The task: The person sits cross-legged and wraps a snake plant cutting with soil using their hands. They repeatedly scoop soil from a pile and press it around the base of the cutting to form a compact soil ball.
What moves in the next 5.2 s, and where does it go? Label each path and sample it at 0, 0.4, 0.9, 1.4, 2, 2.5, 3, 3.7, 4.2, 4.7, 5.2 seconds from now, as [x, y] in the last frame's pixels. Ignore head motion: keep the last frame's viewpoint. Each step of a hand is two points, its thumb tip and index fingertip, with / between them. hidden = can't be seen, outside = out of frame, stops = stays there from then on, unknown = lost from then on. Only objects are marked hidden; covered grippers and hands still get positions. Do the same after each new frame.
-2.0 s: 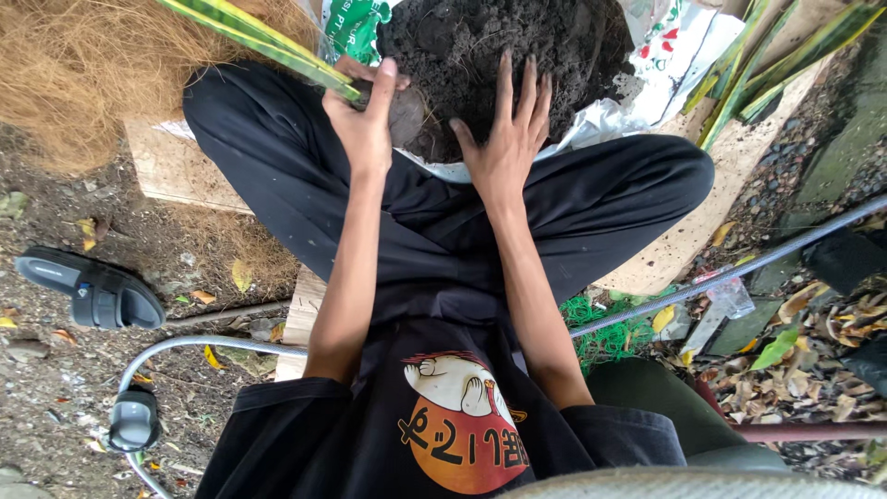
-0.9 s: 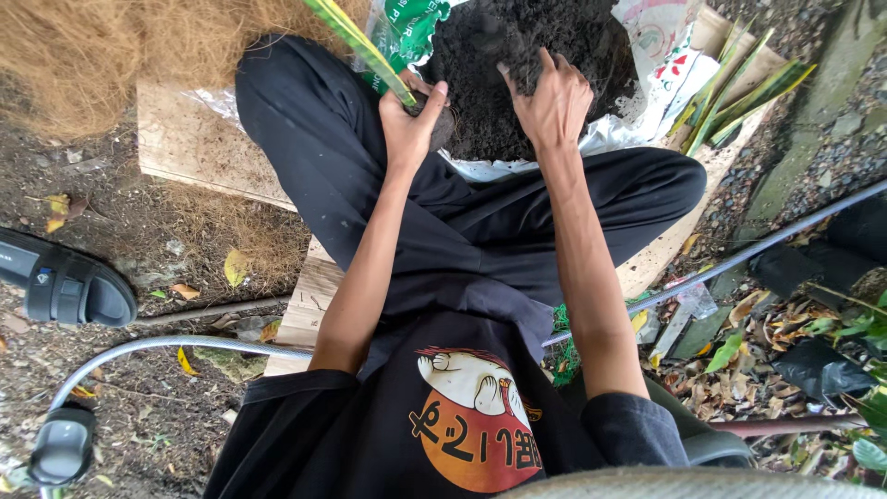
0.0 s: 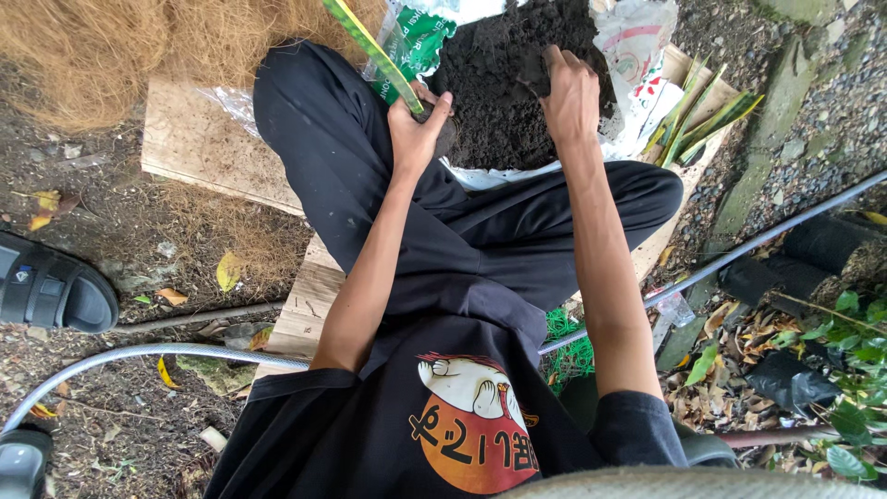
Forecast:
right hand: [545, 95]/[551, 59] [533, 85]/[549, 46] [559, 90]/[563, 46] [541, 89]/[549, 65] [522, 98]/[532, 56] [530, 72]/[549, 54] [558, 88]/[559, 56] [569, 79]/[558, 48] [575, 73]/[562, 51] [590, 66]/[569, 53] [599, 62]/[591, 50]

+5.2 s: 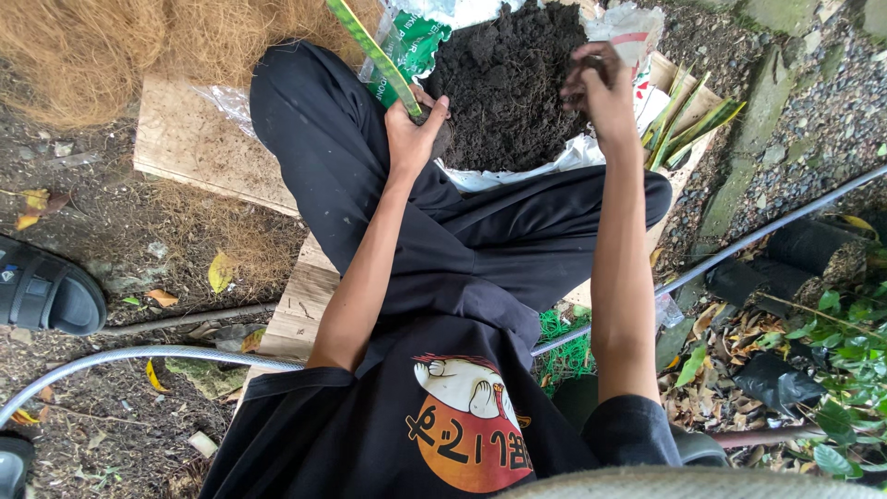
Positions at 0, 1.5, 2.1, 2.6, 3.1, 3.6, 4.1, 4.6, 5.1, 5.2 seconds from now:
left hand: [444, 100]/[431, 107] [444, 100]/[431, 107] [443, 102]/[430, 112] [444, 112]/[431, 121] [445, 115]/[432, 122] [448, 111]/[436, 117] [449, 112]/[436, 121] [450, 118]/[438, 129] stops
right hand: [583, 73]/[576, 61] [556, 60]/[543, 53] [506, 82]/[520, 65] [535, 84]/[538, 74] [576, 86]/[567, 75] [563, 103]/[565, 87] [538, 111]/[543, 105] [554, 103]/[546, 98] [551, 78]/[546, 71] [561, 79]/[558, 71]

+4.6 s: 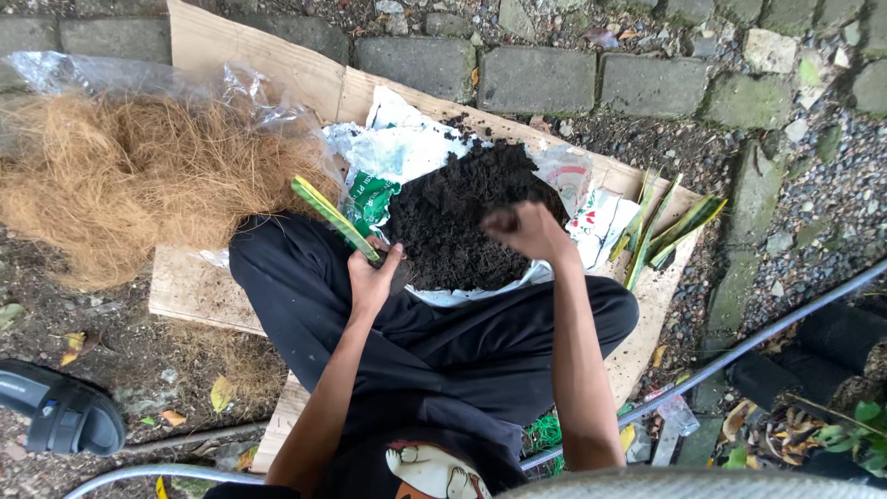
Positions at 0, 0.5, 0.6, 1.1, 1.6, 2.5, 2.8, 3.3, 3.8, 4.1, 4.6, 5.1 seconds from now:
snake plant cutting with soil ball: [349, 231] [350, 232] [352, 231] [355, 226] [358, 228] [359, 226] [359, 224] [357, 222] [362, 220] [364, 218] stops
left hand: [399, 246]/[389, 256] [400, 245]/[390, 255] [400, 243]/[392, 254] [402, 240]/[393, 251] [403, 241]/[394, 251] [403, 240]/[392, 248] [404, 239]/[394, 247] [404, 236]/[394, 243] [407, 234]/[398, 243] stops
right hand: [491, 221]/[486, 216] [481, 202]/[477, 196] [487, 204]/[484, 197] [503, 221]/[501, 209] [533, 199]/[542, 191] [558, 198]/[566, 172] [553, 196]/[562, 183] [442, 214]/[468, 177] [467, 204]/[478, 189] [466, 214]/[465, 196] [474, 212]/[470, 183] [479, 207]/[478, 182]

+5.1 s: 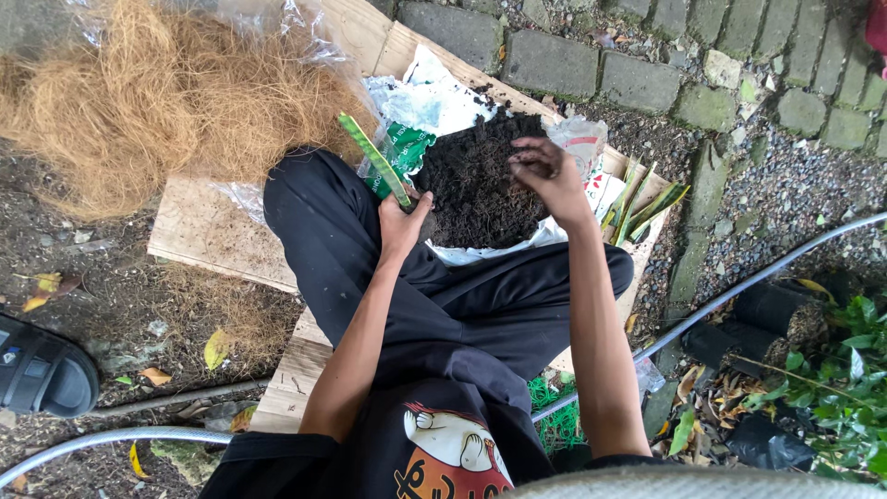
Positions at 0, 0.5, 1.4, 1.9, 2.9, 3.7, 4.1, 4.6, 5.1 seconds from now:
right hand: [512, 170]/[513, 145] [483, 170]/[492, 146] [508, 161]/[506, 152] [534, 156]/[532, 149] [536, 165]/[530, 151] [521, 172]/[520, 166] [534, 171]/[533, 160] [573, 155]/[583, 124] [488, 214]/[501, 189]

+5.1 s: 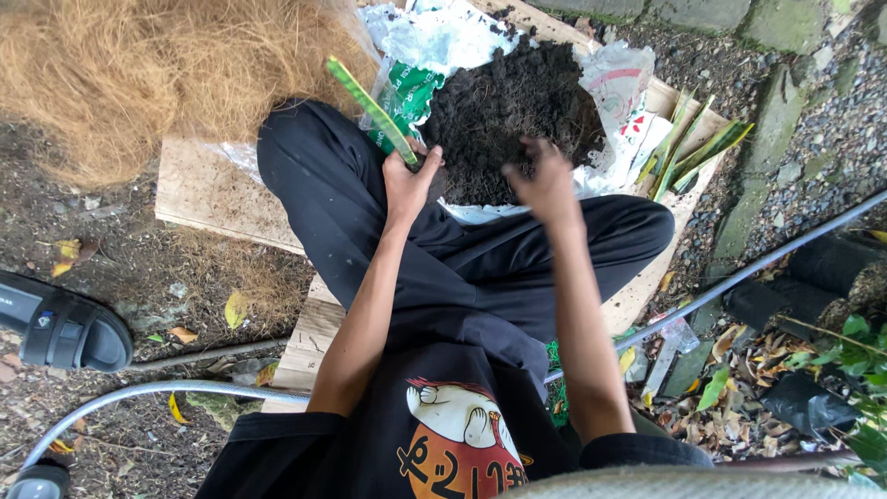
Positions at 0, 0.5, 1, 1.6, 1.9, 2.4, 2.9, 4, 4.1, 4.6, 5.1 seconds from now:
snake plant cutting with soil ball: [387, 126] [375, 129] [374, 129] [368, 128] [373, 125] [404, 116] [472, 151] [363, 122] [362, 118] [364, 118] [397, 114]
left hand: [438, 149]/[426, 155] [431, 148]/[419, 160] [429, 147]/[417, 159] [419, 144]/[407, 153] [424, 129]/[413, 138] [451, 119]/[442, 118] [514, 164]/[505, 141] [405, 133]/[409, 129] [405, 128]/[414, 121] [413, 137]/[418, 130] [443, 135]/[450, 129]
right hand: [509, 171]/[527, 142] [455, 149]/[484, 105] [486, 140]/[503, 119] [513, 136]/[518, 108] [504, 135]/[505, 122] [479, 156]/[484, 117] [503, 158]/[461, 148] [457, 162]/[477, 131] [465, 166]/[478, 139] [491, 131]/[504, 119] [503, 133]/[499, 123]

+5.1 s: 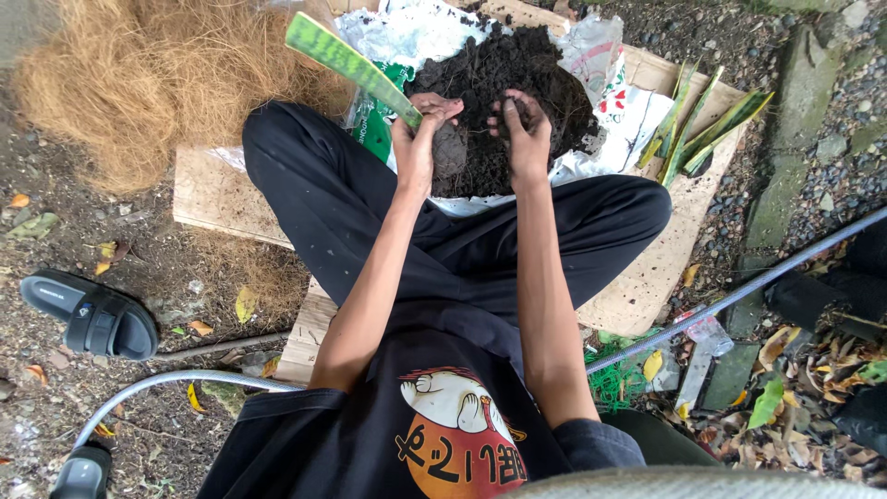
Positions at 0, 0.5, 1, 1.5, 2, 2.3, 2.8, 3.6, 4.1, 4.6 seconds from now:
snake plant cutting with soil ball: [389, 96] [412, 87] [417, 84] [483, 131] [493, 115] [519, 166] [472, 134] [484, 171] [445, 140] [429, 118]
left hand: [438, 111]/[444, 104] [454, 101]/[457, 85] [457, 98]/[461, 94] [506, 131]/[496, 118] [503, 126]/[487, 112] [514, 160]/[496, 154] [498, 135]/[466, 106] [512, 149]/[499, 149] [494, 140]/[486, 120] [480, 121]/[465, 114]
right hand: [509, 102]/[506, 93] [483, 122]/[473, 103] [488, 128]/[481, 109] [515, 129]/[481, 118] [517, 126]/[482, 116] [519, 134]/[477, 137] [508, 135]/[477, 126] [510, 135]/[478, 127] [521, 127]/[478, 124] [512, 127]/[466, 124]

